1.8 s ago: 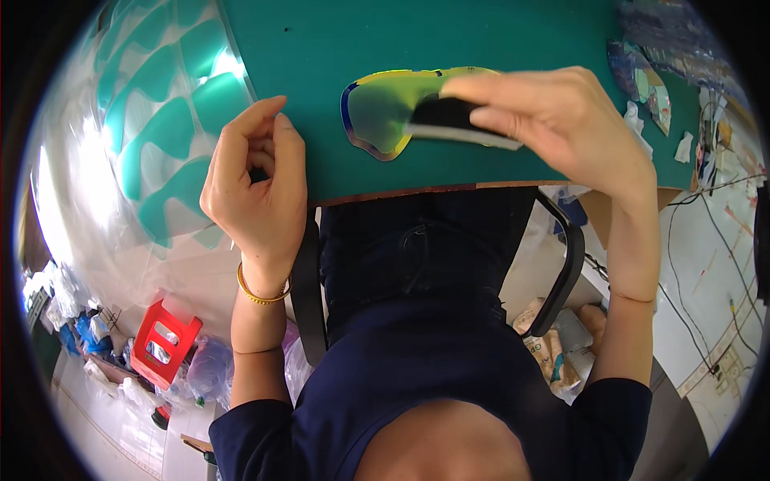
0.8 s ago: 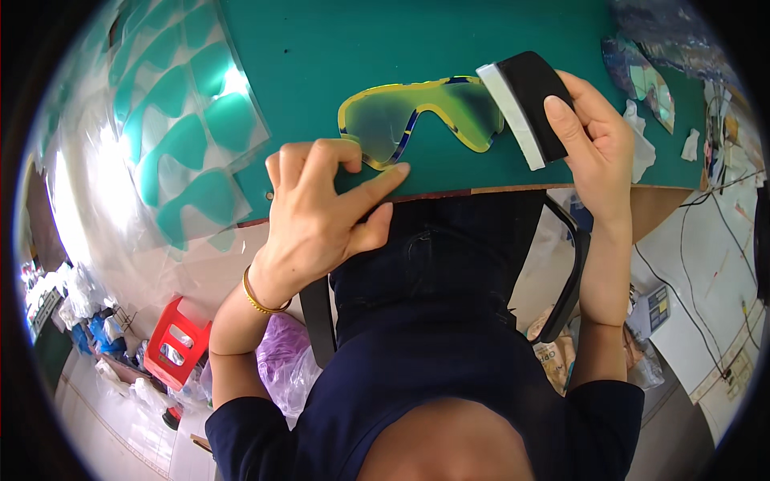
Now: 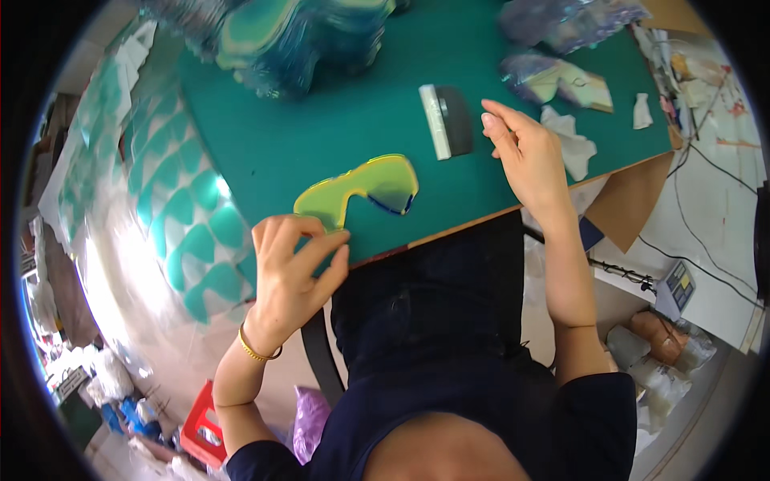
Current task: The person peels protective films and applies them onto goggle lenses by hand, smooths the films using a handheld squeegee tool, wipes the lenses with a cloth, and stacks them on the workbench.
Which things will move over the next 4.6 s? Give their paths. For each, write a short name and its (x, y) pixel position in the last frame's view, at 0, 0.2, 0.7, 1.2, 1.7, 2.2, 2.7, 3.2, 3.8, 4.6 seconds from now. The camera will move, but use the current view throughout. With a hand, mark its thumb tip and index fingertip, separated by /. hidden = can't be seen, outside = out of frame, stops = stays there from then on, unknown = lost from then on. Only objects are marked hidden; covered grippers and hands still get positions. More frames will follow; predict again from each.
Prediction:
yellow mirrored goggle lens: (356, 185) (356, 183) (323, 6) outside outside (286, 12) (303, 1) outside outside hidden
yellow mirrored goggle lens: (556, 79) (549, 80) (546, 73) (347, 197) stops
stack of film-covered lenses: (301, 30) (301, 30) (301, 30) (301, 30) (301, 30) (301, 22) (324, 11) outside outside hidden
left hand: (340, 254)/(340, 227) (342, 210)/(339, 170) (295, 31)/outside (211, 43)/(207, 9) (180, 86)/(191, 61) (198, 67)/(228, 38) (158, 105)/(179, 63) (145, 125)/(163, 82) (144, 131)/(160, 87) (213, 457)/(325, 459)
right hand: (492, 117)/(490, 101) (560, 90)/(552, 67) (565, 87)/(561, 70) (365, 136)/(359, 104) outside (326, 23)/outside (342, 9)/outside outside outside (587, 134)/outside

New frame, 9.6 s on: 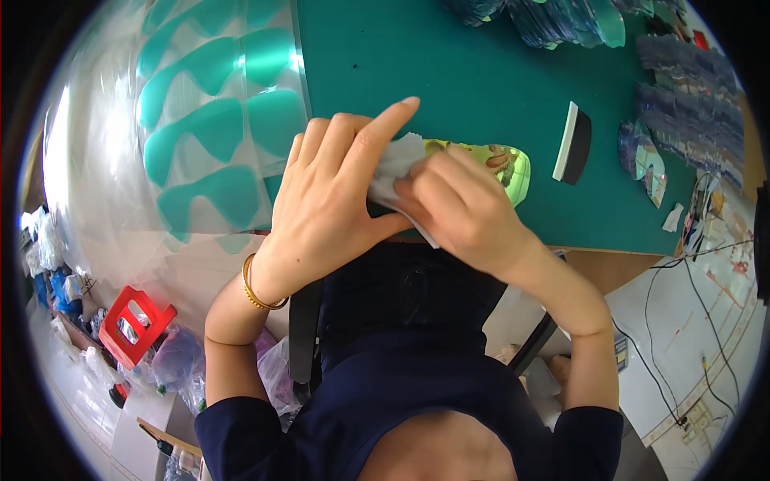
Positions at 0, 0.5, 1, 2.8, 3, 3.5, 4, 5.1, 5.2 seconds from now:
white wiping cloth: (401, 174) (510, 164) (538, 199) (612, 217) stops
translucent green protective film: hidden hidden hidden (199, 243) (293, 17) (379, 234) (477, 213) (463, 168) (464, 168)
left hand: (399, 210)/(416, 106) (396, 203)/(403, 96) (391, 200)/(387, 98) (196, 254)/(209, 247) (183, 254)/(188, 255) (373, 340)/(334, 277) (416, 227)/(419, 212) (389, 175)/(375, 125) (389, 175)/(375, 125)
right hand: (417, 192)/(428, 188) (499, 172)/(515, 179) (545, 203)/(553, 210) (210, 225)/(218, 212) (358, 3)/(349, 11) (406, 322)/(415, 317) (558, 213)/(557, 220) (532, 175)/(531, 185) (532, 175)/(531, 185)

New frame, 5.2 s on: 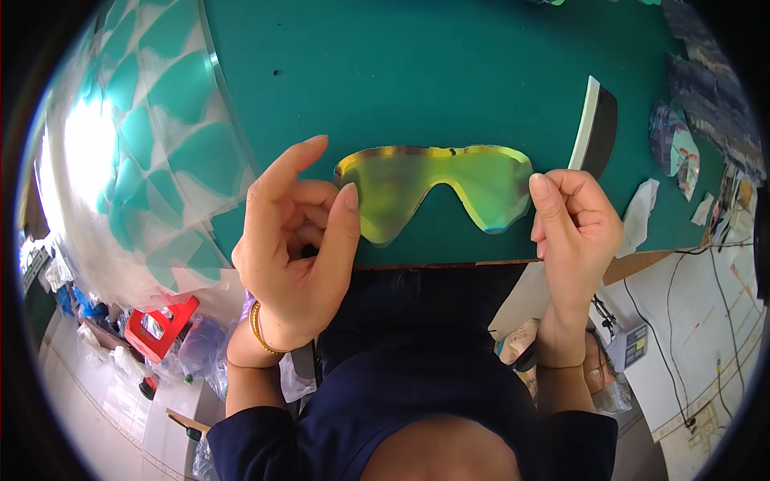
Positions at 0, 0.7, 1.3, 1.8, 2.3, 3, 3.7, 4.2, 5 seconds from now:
black squeegee with white edge: (596, 126) (596, 126) (596, 126) (587, 129) (537, 169) (562, 187) (514, 157) (419, 160) (409, 164)
translucent green protective film: (438, 177) (442, 173) (440, 172) (446, 172) (441, 173) (443, 174) (431, 181) (375, 200) (368, 205)
left hand: (343, 197)/(313, 141) (340, 190)/(311, 133) (345, 186)/(311, 130) (343, 173)/(313, 123) (344, 168)/(319, 123) (344, 169)/(318, 121) (345, 191)/(312, 123) (340, 200)/(308, 135) (340, 201)/(308, 137)
right hand: (534, 178)/(535, 186) (533, 175)/(533, 186) (522, 174)/(526, 184) (576, 122)/(620, 111) (528, 166)/(565, 138) (554, 185)/(579, 150) (530, 158)/(521, 130) (443, 166)/(454, 133) (420, 173)/(437, 140)

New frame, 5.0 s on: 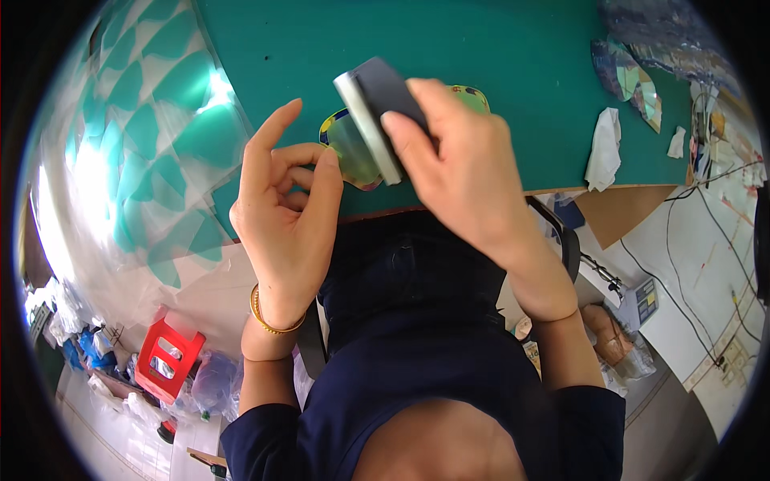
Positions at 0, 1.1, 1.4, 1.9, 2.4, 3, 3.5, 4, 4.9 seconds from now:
black squeegee with white edge: (383, 117) (376, 128) (402, 94) (543, 41) stops
yellow mirrored goggle lens: (355, 144) (355, 144) (355, 144) (428, 122) outside hidden hidden hidden hidden
yellow mirrored goggle lens: (630, 81) (630, 81) (630, 81) (621, 70) (617, 84) (422, 112) (342, 144) (362, 138) (395, 102)
white wiping cloth: (603, 149) (603, 149) (603, 149) (603, 149) (603, 149) (603, 136) (353, 112) (374, 107) (356, 126)
translucent green protective film: (353, 147) (364, 152) (364, 152) (443, 131) outside hidden hidden hidden hidden
left hand: (328, 158)/(296, 107) (266, 129)/(266, 97) (273, 134)/(267, 96) (381, 126)/(387, 93) unknown
right hand: (393, 122)/(403, 96) (390, 131)/(386, 99) (418, 93)/(422, 65) (636, 89)/(640, 70) (624, 92)/(626, 74) (608, 122)/(617, 104) (364, 128)/(357, 114) (379, 124)/(376, 108) (374, 154)/(369, 143)

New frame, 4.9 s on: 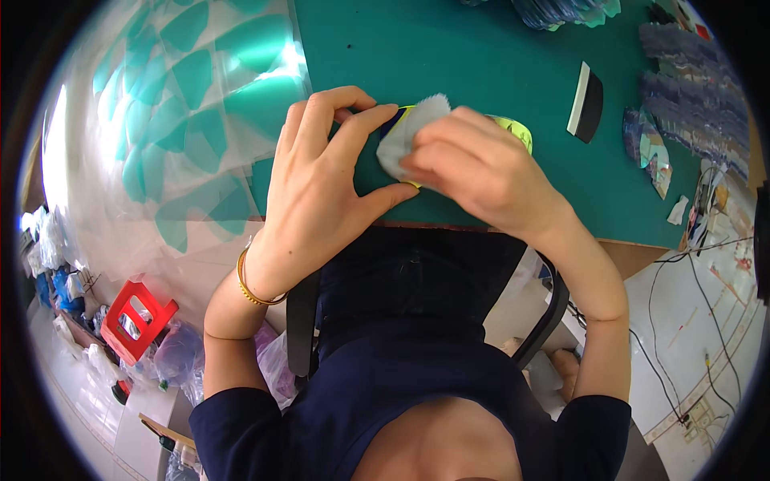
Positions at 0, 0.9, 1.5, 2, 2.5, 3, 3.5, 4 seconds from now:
yellow mirrored goggle lens: (457, 127) (427, 134) (452, 131) (446, 143) stops
white wiping cloth: (411, 138) (465, 119) (489, 146) (624, 210) (631, 208) stops
translucent green protective film: hidden hidden hidden hidden (138, 39) (158, 22) hidden (364, 46)
clear backing sheet with green films: (199, 114) (199, 114) (199, 114) (199, 114) (230, 73) (215, 82) (240, 71) (202, 98)
left hand: (390, 187)/(395, 112) (393, 181)/(392, 111) (389, 183)/(392, 107) (399, 207)/(390, 138) (137, 88)/(112, 105) (127, 60)/(124, 59) (141, 58)/(131, 50) (261, 143)/(307, 122)
right hand: (421, 169)/(423, 158) (461, 132)/(476, 128) (483, 151)/(501, 149) (638, 198)/(640, 197) (395, 21)/outside (122, 48)/(117, 40) unknown

